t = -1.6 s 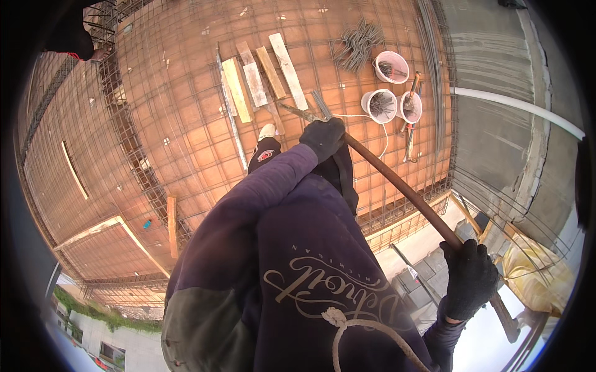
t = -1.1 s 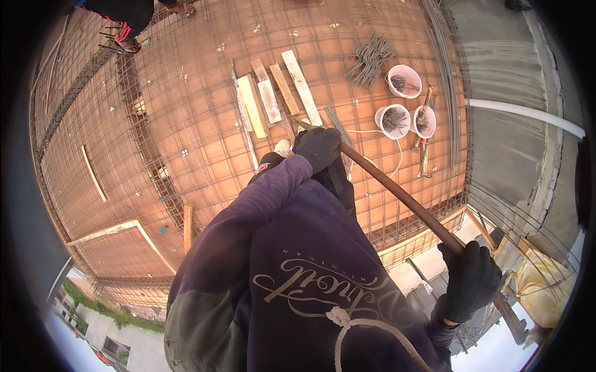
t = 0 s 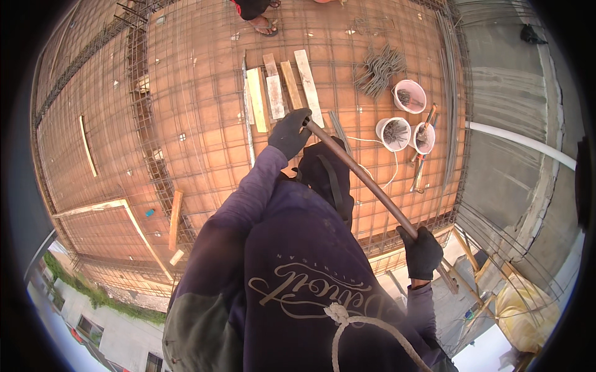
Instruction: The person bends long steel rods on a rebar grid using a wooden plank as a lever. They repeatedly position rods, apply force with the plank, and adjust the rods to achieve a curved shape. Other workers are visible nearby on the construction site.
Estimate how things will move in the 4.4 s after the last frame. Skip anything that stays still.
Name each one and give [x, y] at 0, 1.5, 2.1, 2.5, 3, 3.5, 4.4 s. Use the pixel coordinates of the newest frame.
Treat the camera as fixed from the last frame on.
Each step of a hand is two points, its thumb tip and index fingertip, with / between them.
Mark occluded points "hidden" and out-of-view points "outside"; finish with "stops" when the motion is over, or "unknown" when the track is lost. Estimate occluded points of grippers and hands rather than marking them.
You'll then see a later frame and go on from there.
rusty brown pipe with hooked end: [372, 186] [360, 159] [366, 160] [356, 156] [340, 152] [317, 149] [377, 184]
short steel rod: hidden [303, 89] [305, 91] [296, 97] hidden hidden [332, 150]
left hand: [309, 128]/[308, 111] [294, 97]/[288, 88] [291, 97]/[286, 88] [284, 105]/[281, 96] [288, 112]/[288, 105] [276, 110]/[278, 99] [325, 145]/[328, 137]
right hand: [402, 229]/[417, 240] [378, 194]/[382, 201] [381, 201]/[386, 208] [378, 193]/[385, 199] [366, 186]/[373, 191] [343, 181]/[346, 185] [376, 218]/[377, 222]

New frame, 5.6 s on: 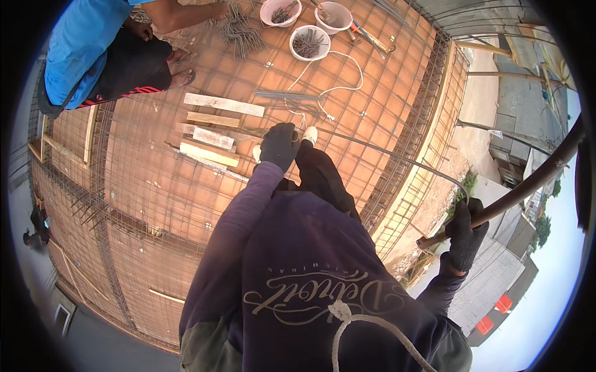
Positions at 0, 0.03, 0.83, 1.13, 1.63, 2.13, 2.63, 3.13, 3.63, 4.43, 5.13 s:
rusty brown pipe with hooked end: [517, 195] [516, 196] [309, 87] [319, 98] [349, 104] stops
pale metal pipe with peeling paint: [265, 134] [263, 133] [245, 129] [235, 137] [237, 137] [240, 141] [257, 127] [260, 128] [252, 131] [254, 137] [242, 139]
short steel rod: [396, 155] [405, 150] [302, 103] [297, 108] [291, 106] stops
short steel rod: hidden hidden hidden hidden hidden hidden [308, 116] [361, 145] [353, 146] [319, 147] [281, 122]
left hand: [295, 137]/[292, 129] [290, 135]/[285, 127] [220, 138]/[211, 141] [223, 140]/[209, 148] [230, 139]/[217, 145] [240, 146]/[226, 149] [246, 158]/[240, 152] [289, 137]/[285, 129] [290, 130]/[284, 118] [302, 129]/[300, 127] [282, 123]/[281, 118]
right hand: [461, 202]/[456, 202] [462, 200]/[459, 197] [318, 124]/[315, 122] [318, 115]/[319, 115] [338, 120]/[342, 122] [308, 96]/[308, 95] [331, 129]/[333, 131] [414, 170]/[413, 166] [433, 176]/[432, 168] [364, 159]/[363, 155] [284, 123]/[295, 117]

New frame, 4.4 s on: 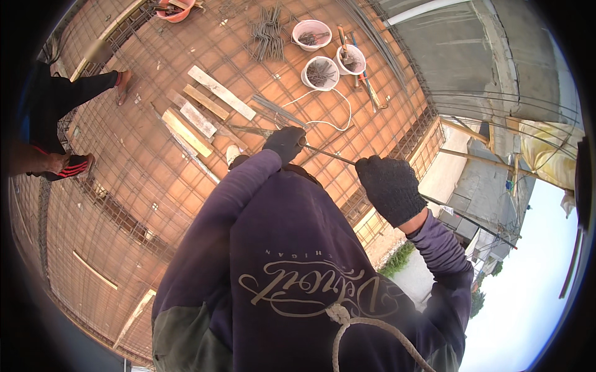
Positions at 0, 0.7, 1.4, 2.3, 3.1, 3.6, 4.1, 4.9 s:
rusty brown pipe with hooked end: [329, 142] [329, 142] [329, 142] [329, 142] [329, 142] [322, 159] [354, 177] [392, 151]
pale metal pipe with peeling paint: [255, 131] [243, 128] [241, 128] [249, 124] [252, 85] [233, 92] [248, 92] [240, 122]
short steel rod: [331, 154] [291, 126] [304, 121] [296, 120] [222, 67] [224, 53] [207, 83] [283, 111]
left hand: [302, 142]/[300, 138] [288, 128]/[289, 123] [295, 124]/[296, 123] [292, 123]/[292, 116] [234, 74]/[223, 62] [226, 64]/[215, 53] [228, 86]/[220, 75] [278, 112]/[276, 105]
right hand: [366, 176]/[366, 172] [295, 128]/[304, 127] [313, 108]/[314, 127] [299, 115]/[308, 126] [308, 174]/[312, 177] [307, 173]/[310, 174] [323, 208]/[322, 210] [435, 185]/[444, 182]

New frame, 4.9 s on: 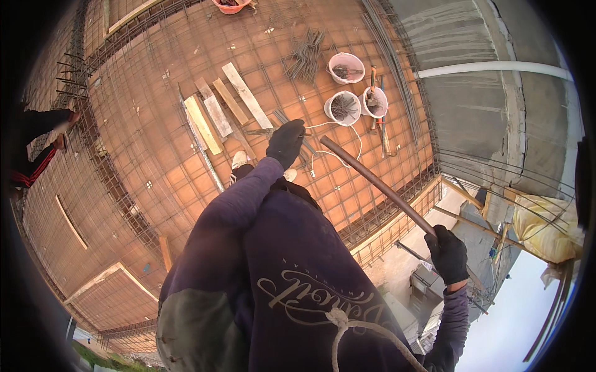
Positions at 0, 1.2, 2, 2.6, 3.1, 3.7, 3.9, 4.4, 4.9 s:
rusty brown pipe with hooked end: [396, 198] [423, 192] [407, 186] [397, 188] [397, 212] [376, 200] [361, 198] [322, 184] [265, 158]
pale metal pipe with peeling paint: [264, 132] [265, 136] [261, 134] [259, 131] [265, 129] [255, 127] [252, 127] [250, 127] [231, 116]
short steel rod: [306, 135] [323, 145] hidden hidden hidden hidden hidden hidden hidden
left hand: [301, 135]/[302, 127] [315, 145]/[318, 137] [310, 138]/[309, 133] [303, 137]/[302, 130] [304, 141]/[303, 128] [286, 141]/[281, 131] [277, 141]/[270, 136] [263, 138]/[257, 128] [220, 127]/[214, 118]
right hand: [428, 237]/[436, 236] [454, 221]/[470, 217] [430, 212]/[447, 214] [418, 212]/[438, 220] [404, 230]/[423, 239] [393, 223]/[418, 231] [381, 220]/[402, 224] [353, 200]/[362, 210] [292, 162]/[297, 167]

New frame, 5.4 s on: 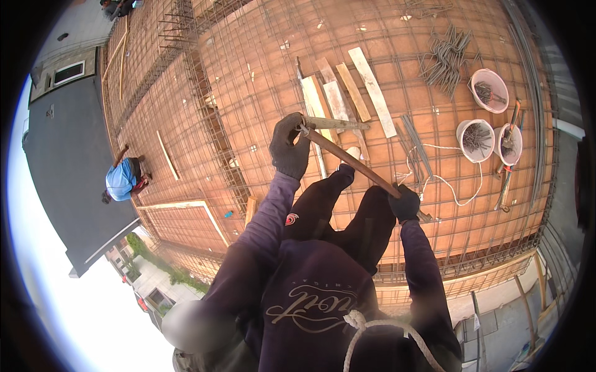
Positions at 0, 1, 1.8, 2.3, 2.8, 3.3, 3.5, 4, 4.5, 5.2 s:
rusty brown pipe with hooked end: [365, 171] [451, 117] [473, 77] [483, 206] [498, 163] [429, 170] [489, 260] outside [440, 189] [437, 198]
pale metal pipe with peeling paint: [333, 124] hidden [357, 145] [363, 136] [364, 160] [376, 174] [382, 179] [395, 171] [367, 142] [339, 133]
short steel rod: hidden [417, 105] [457, 109] [471, 99] [458, 163] [439, 210] [444, 246] [482, 321] [399, 169] [384, 141]
left hand: [308, 131]/[299, 116] [379, 123]/[375, 111] [416, 138]/[415, 126] [418, 118]/[420, 112] [422, 179]/[424, 173] [418, 221]/[424, 217] [422, 229]/[429, 225] [422, 198]/[429, 190] [322, 135]/[308, 124] [335, 157]/[307, 146]
right hand: [392, 184]/[396, 193] [420, 173]/[426, 161] [441, 156]/[449, 153] [454, 240]/[453, 249] [432, 216]/[449, 206] [420, 240]/[425, 246] [435, 296]/[433, 302] outside [416, 216]/[414, 216] [424, 195]/[421, 200]

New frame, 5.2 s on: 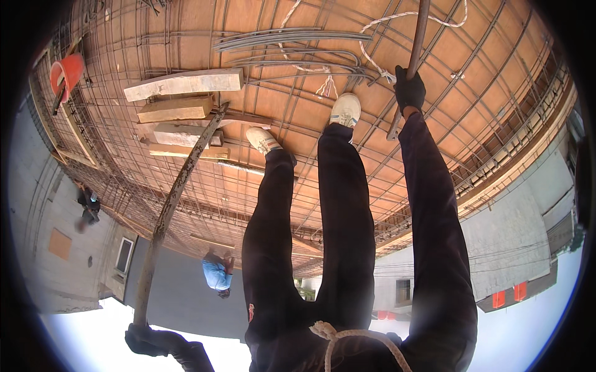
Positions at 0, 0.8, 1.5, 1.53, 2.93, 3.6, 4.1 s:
pale metal pipe with peeling paint: [171, 205] [183, 221] [146, 313] [141, 316] [160, 295] [154, 285] [157, 279]
short steel rod: hidden [290, 35] [254, 284] [249, 321] [171, 349] [149, 337] [155, 353]
left hand: [130, 326]/[128, 324] [153, 332]/[151, 326] [168, 322]/[142, 315] [168, 328]/[141, 318] [167, 338]/[163, 330] [157, 329]/[155, 320] [159, 332]/[156, 324]
right hand: [395, 67]/[401, 75] [309, 26]/[312, 21] [349, 345]/[342, 339] outside/[336, 371] [158, 351]/[169, 347] outside [133, 364]/[169, 370]

